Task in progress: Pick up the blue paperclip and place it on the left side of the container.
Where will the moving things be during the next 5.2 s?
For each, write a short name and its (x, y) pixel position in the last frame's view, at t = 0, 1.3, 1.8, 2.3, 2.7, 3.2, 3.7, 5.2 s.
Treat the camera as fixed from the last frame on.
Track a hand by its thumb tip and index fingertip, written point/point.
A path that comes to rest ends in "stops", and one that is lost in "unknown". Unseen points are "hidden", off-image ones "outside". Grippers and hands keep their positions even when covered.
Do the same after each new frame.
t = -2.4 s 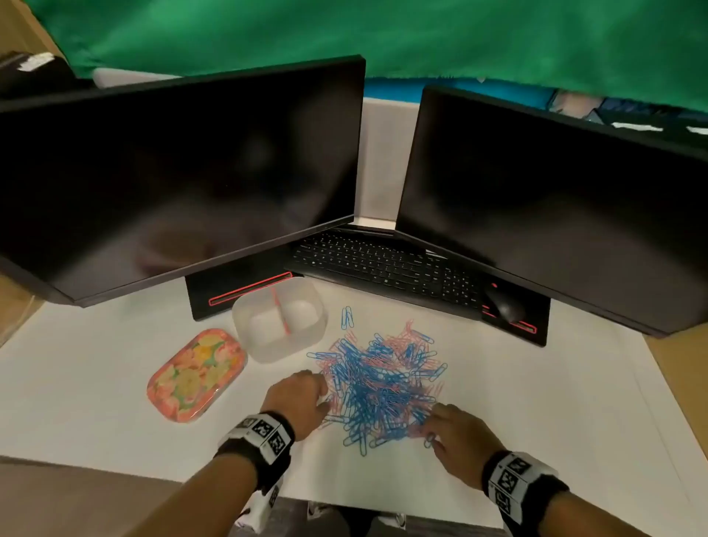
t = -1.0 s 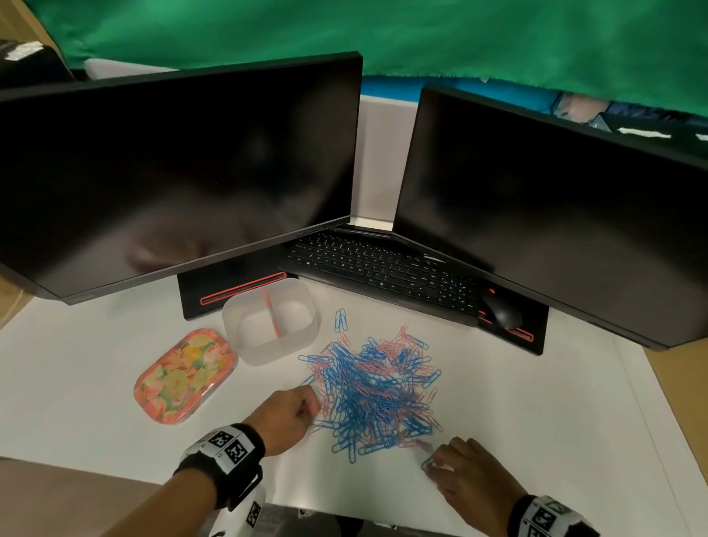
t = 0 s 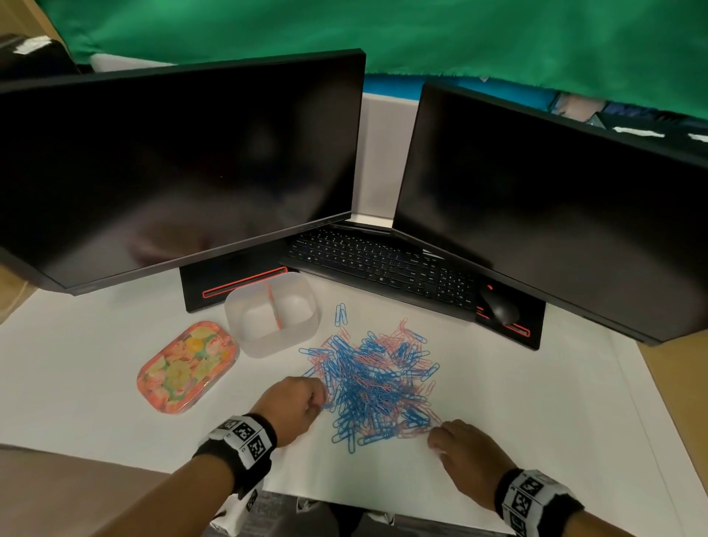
bunch of blue paperclips: hidden hidden hidden (320, 376) (289, 320) (259, 309) (258, 323) (258, 323)
blue paperclip: hidden (445, 433) hidden hidden hidden (299, 301) hidden hidden
left hand: (317, 405)/(321, 407) (347, 426)/(342, 414) (329, 399)/(330, 405) (327, 378)/(331, 385) (273, 318)/(275, 324) (247, 306)/(250, 308) (233, 294)/(241, 292) (327, 409)/(332, 407)
right hand: (444, 474)/(436, 456) (451, 431)/(440, 421) (453, 428)/(443, 426) (423, 394)/(414, 396) (363, 345)/(354, 346) (303, 305)/(294, 308) (258, 289)/(251, 292) (382, 431)/(371, 429)

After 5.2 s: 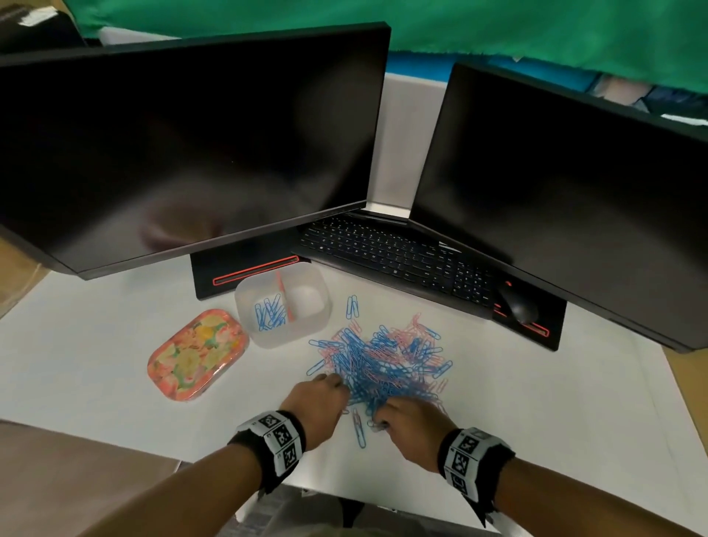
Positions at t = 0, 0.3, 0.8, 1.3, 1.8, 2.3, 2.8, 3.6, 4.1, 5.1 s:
bunch of blue paperclips: hidden hidden hidden hidden hidden (298, 347) (244, 306) hidden hidden hidden
bunch of blue paperclips: (377, 424) (384, 421) (396, 417) (385, 422) (388, 409) (363, 365) (279, 297) hidden hidden hidden
bunch of blue paperclips: hidden hidden hidden hidden hidden hidden hidden hidden (402, 429) (418, 385)
left hand: (336, 403)/(341, 401) (342, 395)/(351, 396) (333, 405)/(356, 402) (360, 437)/(374, 432) (362, 406)/(367, 409) (302, 326)/(317, 323) (244, 274)/(252, 278) (332, 381)/(340, 388) (338, 391)/(340, 394) (321, 379)/(345, 374)
right hand: (392, 427)/(381, 425) (395, 407)/(378, 406) (401, 404)/(387, 400) (388, 427)/(382, 420) (394, 411)/(383, 414) (343, 346)/(343, 361) (270, 285)/(267, 287) (394, 372)/(381, 378) (407, 433)/(409, 437) (416, 387)/(404, 373)

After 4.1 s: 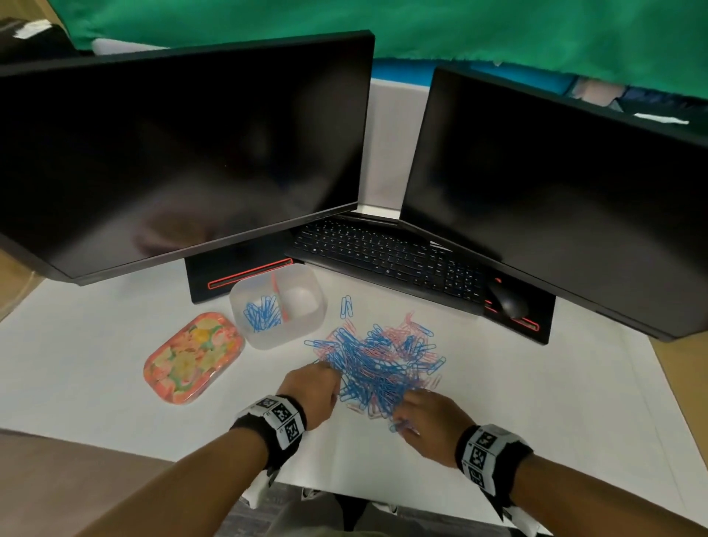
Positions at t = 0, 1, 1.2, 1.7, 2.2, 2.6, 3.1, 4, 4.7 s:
bunch of blue paperclips: (397, 425) (412, 381) (415, 373) (433, 368) (429, 373) (408, 374) (413, 367) hidden hidden
left hand: (334, 390)/(336, 392) (317, 378)/(340, 372) (339, 372)/(346, 378) (337, 387)/(340, 388) (334, 386)/(337, 389) (336, 373)/(351, 368) (327, 361)/(331, 361) (237, 283)/(243, 285) (312, 353)/(320, 356)
right hand: (402, 429)/(405, 432) (410, 383)/(398, 370) (425, 373)/(411, 370) (425, 377)/(424, 373) (421, 379)/(416, 375) (408, 378)/(399, 369) (412, 370)/(401, 362) (265, 294)/(262, 298) (369, 330)/(361, 335)

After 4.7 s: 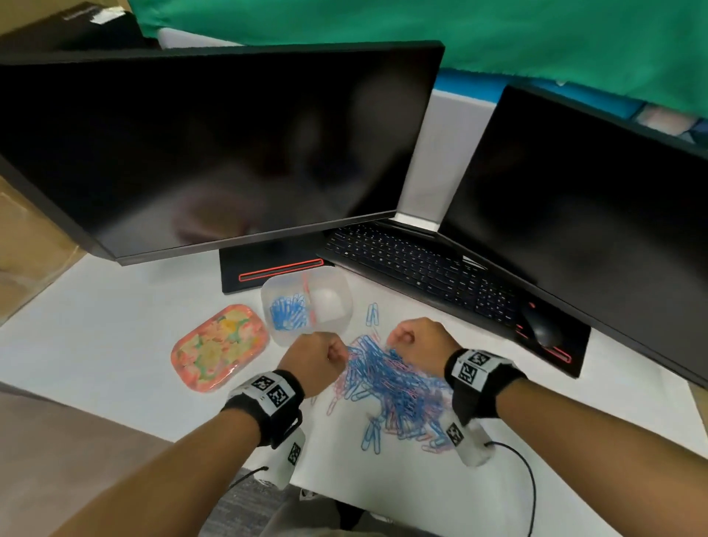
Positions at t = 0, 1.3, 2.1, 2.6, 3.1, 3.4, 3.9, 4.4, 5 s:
bunch of blue paperclips: hidden hidden (331, 369) (329, 367) (327, 364) (308, 343) (291, 311) hidden hidden
bunch of blue paperclips: hidden (382, 434) (420, 374) (415, 371) (410, 368) (386, 365) (319, 309) hidden hidden
left hand: (338, 358)/(346, 363) (334, 384)/(349, 371) (327, 369)/(326, 365) (329, 367)/(337, 366) (329, 360)/(334, 363) (316, 327)/(319, 337) (281, 293)/(291, 299) (255, 275)/(264, 274) (349, 356)/(359, 359)
right hand: (397, 342)/(389, 346) (391, 436)/(379, 430) (414, 384)/(407, 380) (402, 399)/(403, 392) (399, 370)/(394, 375) (376, 344)/(371, 349) (313, 294)/(311, 296) (289, 279)/(282, 278) (404, 346)/(403, 358)

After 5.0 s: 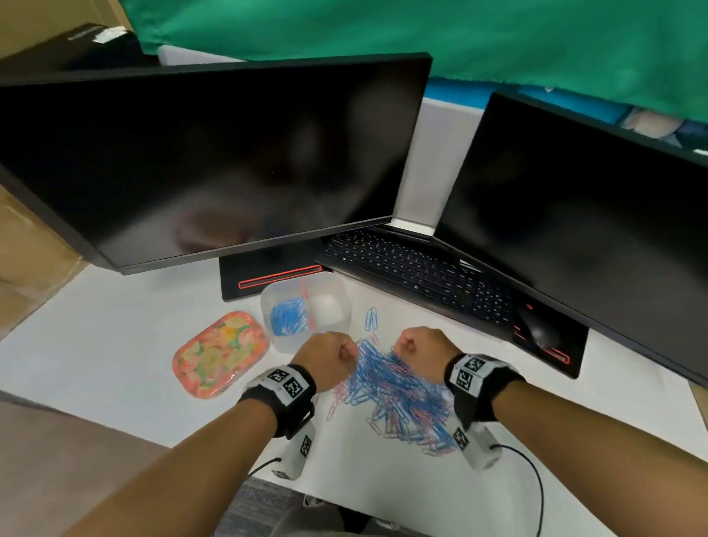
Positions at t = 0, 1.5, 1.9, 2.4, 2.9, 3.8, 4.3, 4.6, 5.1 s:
bunch of blue paperclips: hidden (352, 363) (349, 361) (335, 354) (338, 357) (310, 307) (286, 308) hidden hidden
left hand: (348, 360)/(358, 363) (334, 370)/(353, 352) (326, 359)/(333, 352) (319, 361)/(328, 355) (326, 354)/(329, 358) (294, 308)/(305, 304) (267, 298)/(274, 297) (262, 322)/(277, 326) (331, 354)/(339, 352)
right hand: (402, 349)/(402, 361) (405, 333)/(391, 339) (386, 309)/(377, 312) (380, 317)/(375, 310) (373, 319)/(368, 326) (384, 324)/(376, 329) (366, 331)/(355, 332) (297, 294)/(288, 295) (377, 324)/(367, 326)

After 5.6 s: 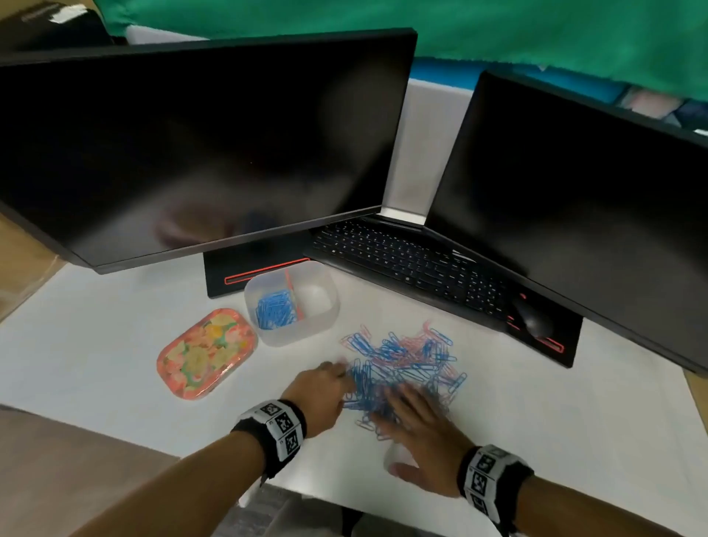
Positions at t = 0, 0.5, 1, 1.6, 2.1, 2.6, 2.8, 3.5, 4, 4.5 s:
pile of blue and pink paperclips: (400, 372) (405, 373) (393, 386) stops
bunch of blue paperclips: hidden hidden hidden hidden hidden hidden hidden (397, 349) (363, 341) (278, 300)
left hand: (341, 398)/(357, 384) (338, 396)/(346, 384) (330, 403)/(329, 402) (336, 377)/(344, 366) (349, 378)/(340, 372) (349, 378)/(341, 369) (340, 373)/(339, 368) (345, 373)/(343, 367) (324, 338)/(336, 332) (264, 296)/(273, 292)
right hand: (389, 473)/(378, 415) (390, 421)/(383, 410) (373, 421)/(373, 424) (386, 382)/(383, 386) (373, 369)/(370, 369) (357, 368)/(374, 371) (371, 368)/(374, 374) (384, 357)/(381, 361) (367, 341)/(351, 332) (283, 297)/(272, 296)

